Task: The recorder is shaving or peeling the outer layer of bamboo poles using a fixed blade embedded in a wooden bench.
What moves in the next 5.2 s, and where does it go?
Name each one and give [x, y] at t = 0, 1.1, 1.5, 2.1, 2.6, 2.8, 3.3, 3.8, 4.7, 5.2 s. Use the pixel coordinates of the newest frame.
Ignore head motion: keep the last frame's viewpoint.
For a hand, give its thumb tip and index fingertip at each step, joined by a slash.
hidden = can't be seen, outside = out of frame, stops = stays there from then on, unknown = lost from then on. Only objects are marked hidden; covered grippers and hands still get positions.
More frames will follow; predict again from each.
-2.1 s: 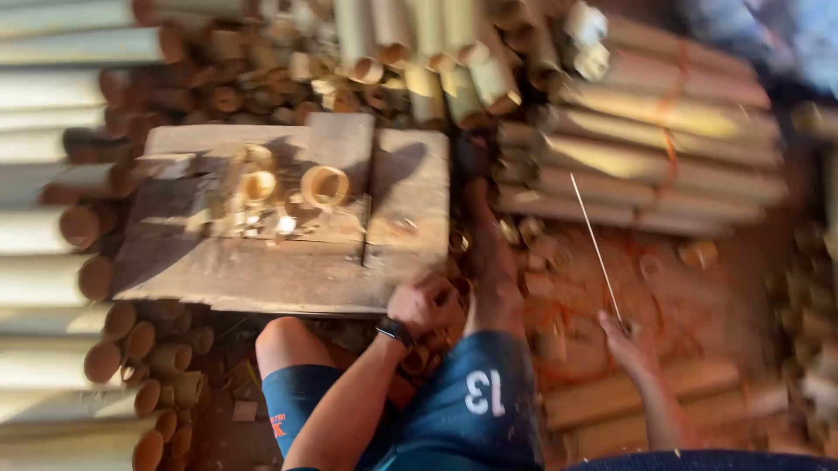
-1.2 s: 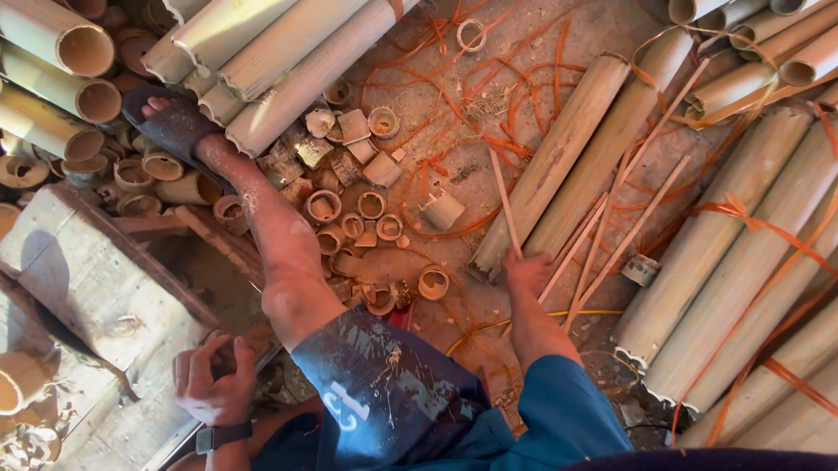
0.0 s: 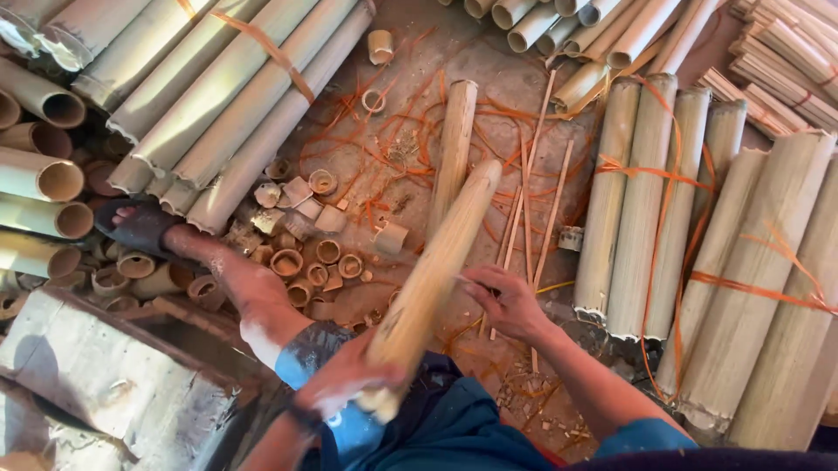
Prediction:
bamboo tube (first): [432, 288] [306, 387] [326, 241] [290, 211] [258, 228] [243, 232] [217, 227] [234, 230] [325, 285] [346, 318]
thin bamboo measuring stick: [469, 283] [393, 266] [346, 227] hidden hidden hidden hidden hidden hidden hidden
left hand: [403, 376]/[401, 337] outside outside [57, 388]/[7, 385] [189, 343]/[128, 335] [166, 355]/[107, 329] [139, 352]/[77, 338] [162, 374]/[100, 351] outside outside
right hand: [469, 295]/[464, 277] [367, 347]/[320, 327] [316, 281]/[274, 251] [273, 270]/[213, 237] [261, 275]/[223, 220] [256, 270]/[188, 214] [221, 275]/[173, 214] [253, 267]/[201, 210] [304, 362]/[265, 316] [347, 385]/[315, 341]

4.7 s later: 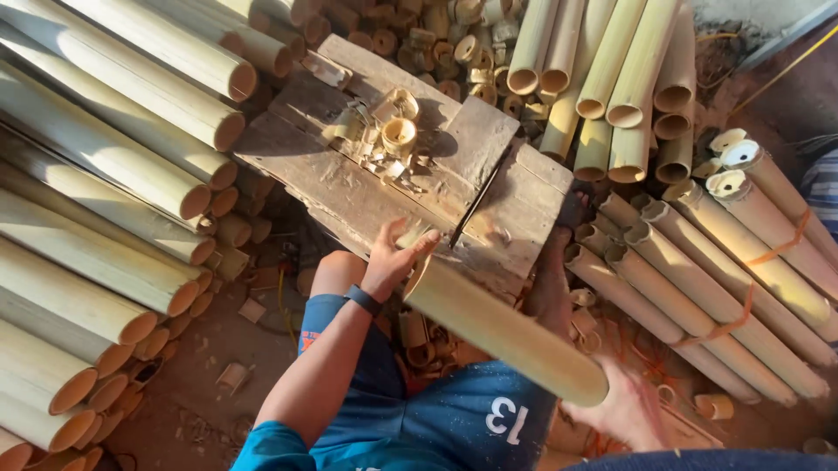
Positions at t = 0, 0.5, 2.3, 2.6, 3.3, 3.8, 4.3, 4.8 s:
bamboo tube (first): [576, 373] [546, 400] hidden [551, 293] [611, 311] [610, 282] [610, 269] [604, 273]
thin bamboo measuring stick: hidden hidden hidden [553, 265] hidden hidden [719, 316] hidden
short bamboo end offcut: [416, 241] [406, 115] hidden hidden hidden hidden hidden hidden
left hand: [426, 230]/[401, 215] [423, 146]/[408, 108] [587, 350]/[591, 266] [565, 311]/[554, 282] [542, 296]/[558, 251] [536, 267]/[555, 231] [539, 262]/[556, 227] [541, 271]/[553, 231]
right hand: [566, 395]/[591, 353] [542, 432]/[570, 394] [619, 308]/[624, 268] [600, 369]/[612, 317] [589, 340]/[624, 289] [598, 319]/[621, 271] [606, 314]/[639, 274] [602, 315]/[632, 279]

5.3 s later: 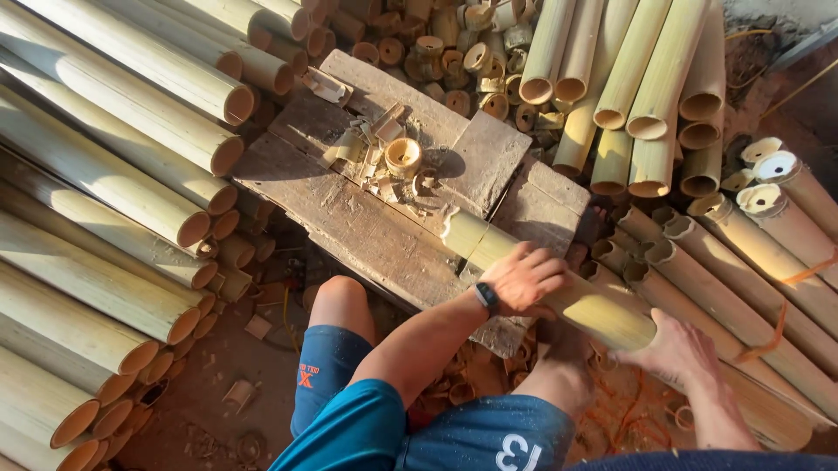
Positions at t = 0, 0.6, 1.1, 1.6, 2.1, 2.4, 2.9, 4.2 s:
bamboo tube (first): [622, 327] [620, 333] [563, 413] [545, 421] [554, 330] [604, 291] [591, 57] [591, 57]
thin bamboo measuring stick: hidden hidden hidden hidden [594, 360] [658, 316] [681, 217] hidden
jagged bamboo end offcut: hidden [455, 223] [395, 312] [401, 32] hidden hidden hidden hidden
left hand: [548, 320]/[569, 271] [544, 323]/[556, 265] [422, 319]/[426, 309] [472, 193]/[482, 118] [589, 373]/[575, 328] [563, 381]/[552, 350] [487, 424]/[490, 406] outside
right hand: [611, 361]/[644, 323] [607, 376]/[635, 334] [561, 470]/[589, 407] outside/[586, 430] outside/[596, 453] [593, 431]/[613, 400] [648, 251]/[661, 264] outside

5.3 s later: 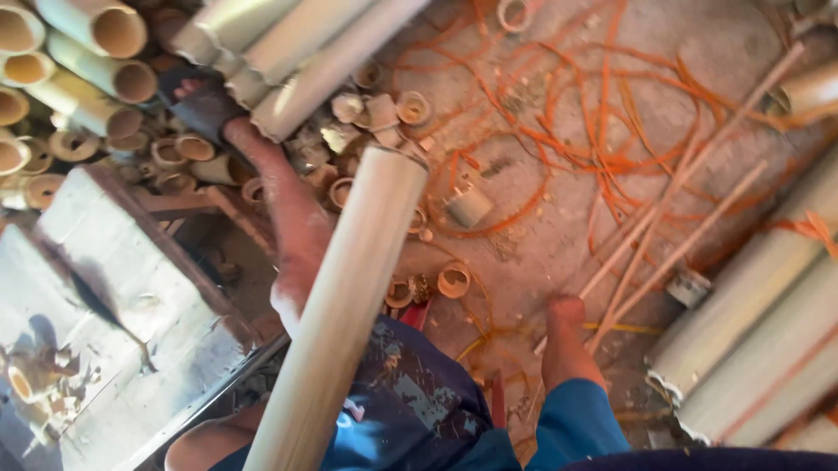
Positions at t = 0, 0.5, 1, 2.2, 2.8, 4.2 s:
bamboo tube (second): hidden [296, 418] outside [225, 463] [177, 331] [173, 300]
thin bamboo measuring stick: hidden [416, 323] [261, 407] hidden [152, 312] hidden
thin flat bamboo strip: hidden [360, 372] outside outside stops
right hand: [551, 277]/[561, 279] [489, 349]/[466, 337] outside [294, 450]/[224, 413] [227, 347]/[159, 274] [237, 323]/[212, 235]

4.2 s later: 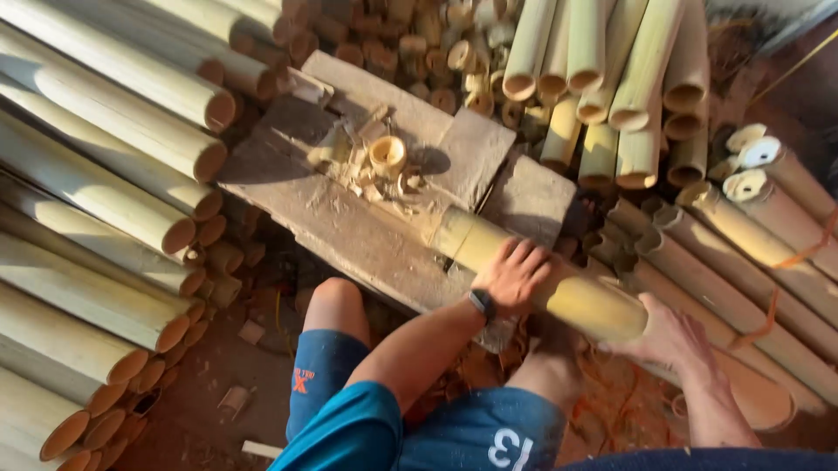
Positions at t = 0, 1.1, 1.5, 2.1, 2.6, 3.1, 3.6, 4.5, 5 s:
bamboo tube (second): [609, 314] [608, 308] [579, 385] [540, 429] [563, 442] [538, 451] [507, 440] [499, 420] [530, 432]
bamboo node offcut: hidden hidden [413, 279] [377, 292] [383, 309] [394, 98] hidden hidden hidden
left hand: [537, 285]/[554, 260] [544, 302]/[559, 243] [429, 292]/[395, 254] [395, 298]/[358, 258] [397, 317]/[377, 284] [424, 220]/[384, 140] [413, 366]/[396, 338] [412, 383]/[403, 365] [436, 427]/[421, 409]
right hand: [605, 359]/[637, 315] [597, 346]/[635, 305] [574, 428]/[609, 367] outside/[580, 401] outside/[600, 415] outside/[562, 433] [534, 445]/[546, 412] [526, 418]/[529, 405] [556, 412]/[565, 404]

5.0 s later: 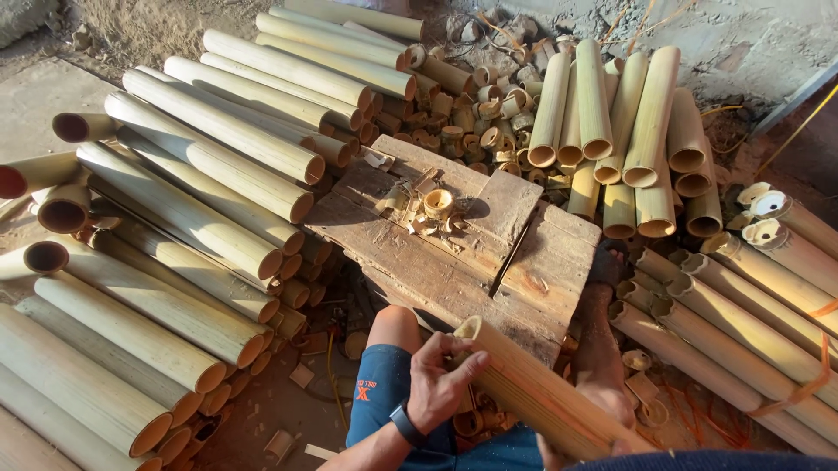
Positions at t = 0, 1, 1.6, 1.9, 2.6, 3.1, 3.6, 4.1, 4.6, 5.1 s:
bamboo tube (second): [563, 408] [588, 340] [589, 305] [586, 290] [597, 285] stops
thin bamboo measuring stick: hidden [582, 313] hidden hidden [581, 263] [576, 260] hidden hidden hidden hidden
left hand: [483, 355]/[469, 347] [563, 288]/[542, 284] [476, 240]/[476, 223] [477, 231]/[480, 218] [488, 209]/[481, 217] [482, 210]/[483, 212] stops
right hand: [589, 418]/[597, 409] [595, 372]/[628, 320] [594, 343]/[613, 295] [595, 332]/[614, 281] [594, 320]/[626, 274] [591, 314]/[625, 274] [585, 319]/[622, 274] [586, 315]/[621, 268] [583, 317]/[620, 273] [582, 314]/[619, 278]

